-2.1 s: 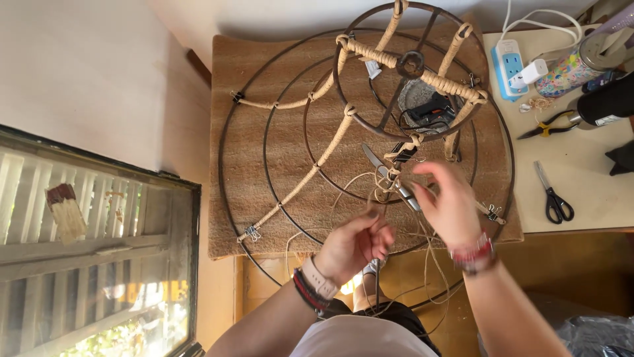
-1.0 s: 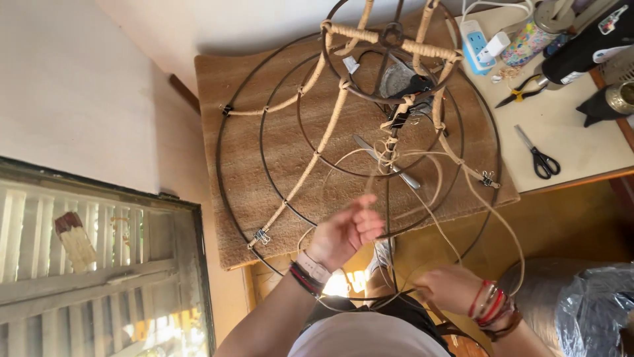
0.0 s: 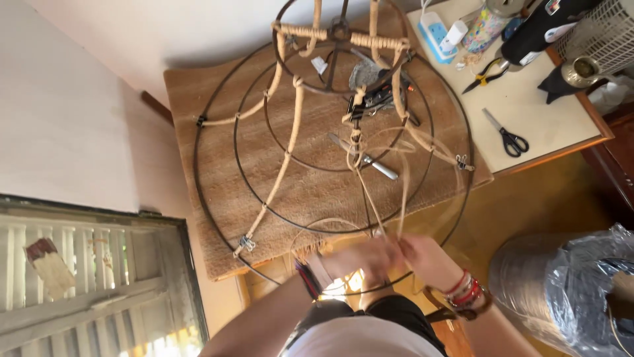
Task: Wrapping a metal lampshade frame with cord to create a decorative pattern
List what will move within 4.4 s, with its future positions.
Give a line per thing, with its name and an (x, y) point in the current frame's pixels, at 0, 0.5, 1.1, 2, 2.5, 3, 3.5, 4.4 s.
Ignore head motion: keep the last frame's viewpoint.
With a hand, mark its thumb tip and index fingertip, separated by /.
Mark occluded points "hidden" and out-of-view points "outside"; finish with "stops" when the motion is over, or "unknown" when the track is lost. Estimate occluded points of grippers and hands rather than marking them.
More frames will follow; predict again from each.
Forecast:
long beige cord: (381, 213) (390, 175) (356, 172) (364, 193) (357, 182) (370, 205) (381, 206) (384, 198)
left hand: (377, 232)/(392, 236) (341, 179)/(351, 185) (347, 196)/(359, 204) (372, 230)/(377, 246) (364, 238)/(379, 233) (406, 294)/(404, 304) (385, 285)/(391, 285) (395, 272)/(404, 278)
right hand: (397, 249)/(395, 251) (400, 232)/(386, 227) (372, 170)/(368, 161) (429, 222)/(415, 197) (362, 202)/(359, 209) (385, 225)/(369, 230) (397, 231)/(382, 236) (410, 226)/(390, 225)

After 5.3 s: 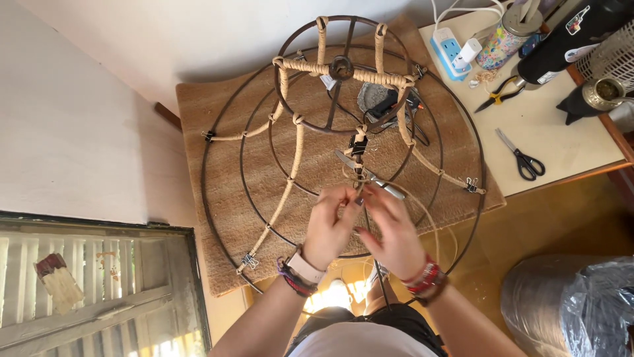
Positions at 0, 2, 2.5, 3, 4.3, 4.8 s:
long beige cord: (376, 188) (382, 244) (376, 245) (380, 240) (381, 228) (353, 211)
left hand: (356, 202)/(357, 207) (388, 318)/(389, 319) (376, 291)/(373, 291) (359, 249)/(373, 248) (334, 213)/(339, 205) (387, 248)/(381, 252)
right hand: (361, 225)/(360, 199) (390, 279)/(376, 277) (395, 297)/(394, 316) (401, 314)/(399, 325) (432, 302)/(431, 308) (356, 216)/(347, 214)

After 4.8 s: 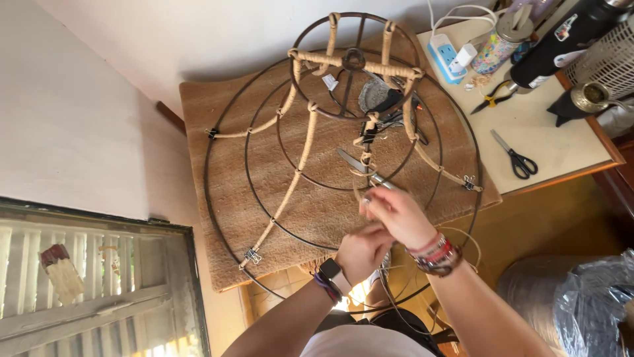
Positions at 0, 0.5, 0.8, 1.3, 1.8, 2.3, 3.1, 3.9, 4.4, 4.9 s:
long beige cord: (364, 203) (377, 203) (382, 216) (390, 225) (375, 232) (382, 238) (370, 218) (393, 215) (406, 204) (372, 230)
left hand: (396, 240)/(390, 244) (389, 269)/(393, 282) (378, 284)/(388, 287) (373, 279)/(379, 288) (385, 244)/(395, 253) (362, 215)/(358, 206) (356, 240)/(371, 248) (327, 251)/(333, 267) (332, 245)/(341, 263) (366, 253)/(367, 271)
right hand: (368, 206)/(358, 205) (382, 224)/(366, 240) (386, 250)/(382, 251) (397, 246)/(379, 253) (395, 282)/(391, 294) (386, 216)/(390, 192) (376, 219)/(375, 223) (368, 240)/(344, 233) (373, 271)/(356, 272) (380, 262)/(361, 263)

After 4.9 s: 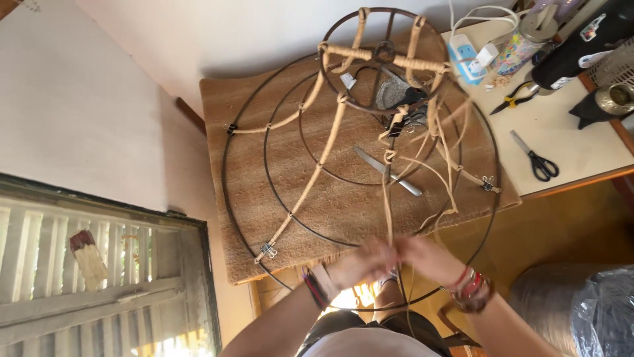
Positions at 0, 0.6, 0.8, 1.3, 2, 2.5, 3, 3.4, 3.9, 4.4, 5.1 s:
long beige cord: (391, 223) (421, 229) (390, 221) (396, 234) (446, 219) (447, 212) (441, 216) (429, 167) (434, 174) (435, 174) (385, 154)
left hand: (386, 245)/(387, 263) (326, 194)/(336, 204) (386, 279)/(388, 282) (391, 312)/(397, 322) (376, 227)/(395, 221) (367, 230)/(381, 225) (372, 243)/(385, 254) (373, 178)/(378, 163) (379, 191)/(404, 187) (355, 184)/(376, 197) (355, 175)/(371, 176)
right hand: (399, 255)/(379, 256) (382, 283)/(391, 289) (387, 213)/(365, 214) (392, 239)/(384, 240) (413, 303)/(411, 316) (410, 262)/(406, 276) (429, 267)/(437, 282) (428, 206)/(420, 198) (379, 215)/(379, 199) (443, 203)/(439, 224) (409, 159)/(401, 158)

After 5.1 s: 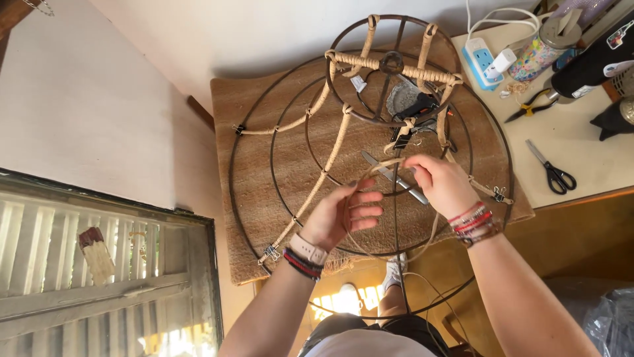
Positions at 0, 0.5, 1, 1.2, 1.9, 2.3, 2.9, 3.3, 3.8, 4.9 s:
long beige cord: (391, 164) (391, 171) (399, 191) (399, 197) (389, 219) (388, 216) (397, 208) (405, 201) (406, 201) (401, 198)
left hand: (360, 185)/(376, 184) (354, 222)/(370, 234) (367, 214)/(391, 219) (330, 195)/(352, 177) (375, 285)/(386, 278) (377, 276)/(383, 286) (372, 260)/(390, 252) (369, 250)/(376, 255) (370, 217)/(381, 213) (348, 185)/(377, 201)
right hand: (416, 169)/(408, 167) (407, 208)/(396, 197) (370, 257)/(374, 252) (379, 264)/(373, 253) (379, 225)/(361, 218) (392, 217)/(372, 224) (388, 278)/(380, 269) (381, 260)/(376, 274) (383, 267)/(376, 264) (417, 274)/(424, 286)

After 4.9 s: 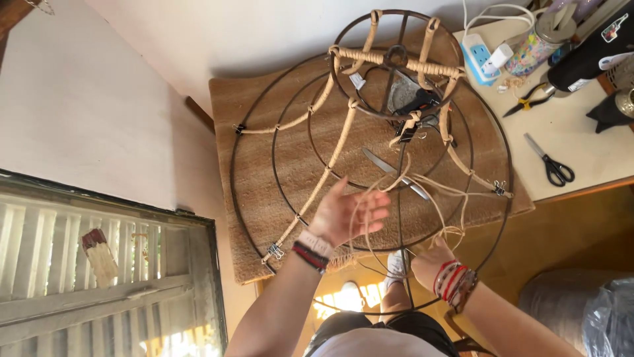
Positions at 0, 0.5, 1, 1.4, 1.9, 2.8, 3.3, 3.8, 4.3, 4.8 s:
long beige cord: (406, 193) (424, 198) (408, 203) (400, 212) (404, 208) (405, 233) (406, 239) (389, 227) (395, 199) (394, 221)
left hand: (354, 180)/(384, 196) (364, 215)/(374, 215) (351, 203)/(385, 206) (388, 272)/(398, 255) (379, 278)/(381, 285) (376, 253)/(382, 252) (369, 229)/(384, 235) (366, 186)/(381, 184) (372, 196)/(391, 191) (360, 268)/(372, 274)
right hand: (423, 269)/(430, 280) (403, 245)/(398, 226) (387, 295)/(385, 295) (391, 263)/(389, 268) (394, 243)/(369, 258) (388, 273)/(388, 281) (390, 288)/(392, 299) (392, 226)/(386, 242) (378, 226)/(370, 226) (393, 209)/(372, 209)

